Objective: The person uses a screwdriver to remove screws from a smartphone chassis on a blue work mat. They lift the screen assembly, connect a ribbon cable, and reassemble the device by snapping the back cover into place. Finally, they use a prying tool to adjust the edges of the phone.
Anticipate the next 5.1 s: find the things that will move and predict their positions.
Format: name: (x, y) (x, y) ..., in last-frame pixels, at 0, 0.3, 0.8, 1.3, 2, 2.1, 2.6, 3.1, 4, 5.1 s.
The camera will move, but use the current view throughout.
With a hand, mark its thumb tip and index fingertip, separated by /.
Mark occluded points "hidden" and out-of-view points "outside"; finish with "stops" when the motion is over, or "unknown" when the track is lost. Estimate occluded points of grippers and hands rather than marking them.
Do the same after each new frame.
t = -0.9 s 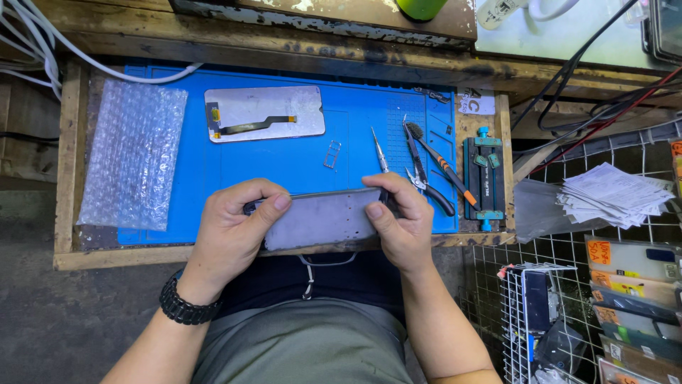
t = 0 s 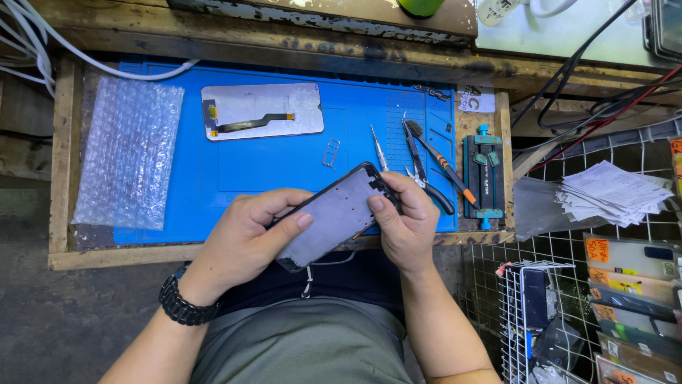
smartphone chassis with grey inner plate: (330, 217) (317, 199) (302, 185) (306, 188) (307, 188) (307, 188) (305, 187) (307, 183) (265, 143) (230, 197)
left hand: (309, 219)/(322, 203) (283, 196)/(296, 185) (268, 184)/(281, 174) (275, 187)/(287, 178) (276, 187)/(288, 178) (277, 188)/(289, 178) (276, 187)/(286, 178) (277, 185)/(287, 176) (260, 180)/(251, 146) (194, 233)/(219, 188)
right hand: (371, 198)/(377, 177) (370, 203)/(370, 179) (360, 199)/(361, 182) (356, 199)/(357, 184) (356, 199)/(357, 185) (356, 198)/(357, 184) (355, 199)/(356, 184) (357, 198)/(358, 184) (345, 189)/(350, 169) (335, 156)/(328, 146)

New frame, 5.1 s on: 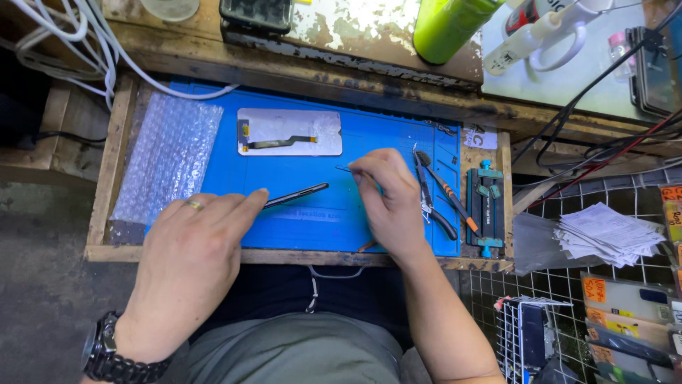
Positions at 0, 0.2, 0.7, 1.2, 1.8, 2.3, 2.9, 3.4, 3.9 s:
smartphone chassis with grey inner plate: (266, 204) (272, 208) (273, 209) (274, 209) (275, 208) (279, 210) (280, 210) (291, 182) (285, 132)
small SIM card tray: (345, 170) (329, 191) (323, 195) (330, 194) hidden hidden hidden hidden hidden
left hand: (232, 232)/(259, 194) (239, 232)/(265, 198) (244, 231)/(269, 197) (247, 231)/(271, 197) (248, 232)/(272, 197) (253, 235)/(278, 199) (253, 234)/(277, 198) (263, 188)/(278, 161) (267, 122)/(284, 104)
right hand: (358, 176)/(354, 167) (344, 197)/(335, 188) (339, 208)/(327, 196) (348, 208)/(333, 196) (347, 209)/(332, 197) (333, 226)/(325, 210) (327, 212)/(318, 192) (400, 133)/(402, 117) (391, 93)/(392, 85)

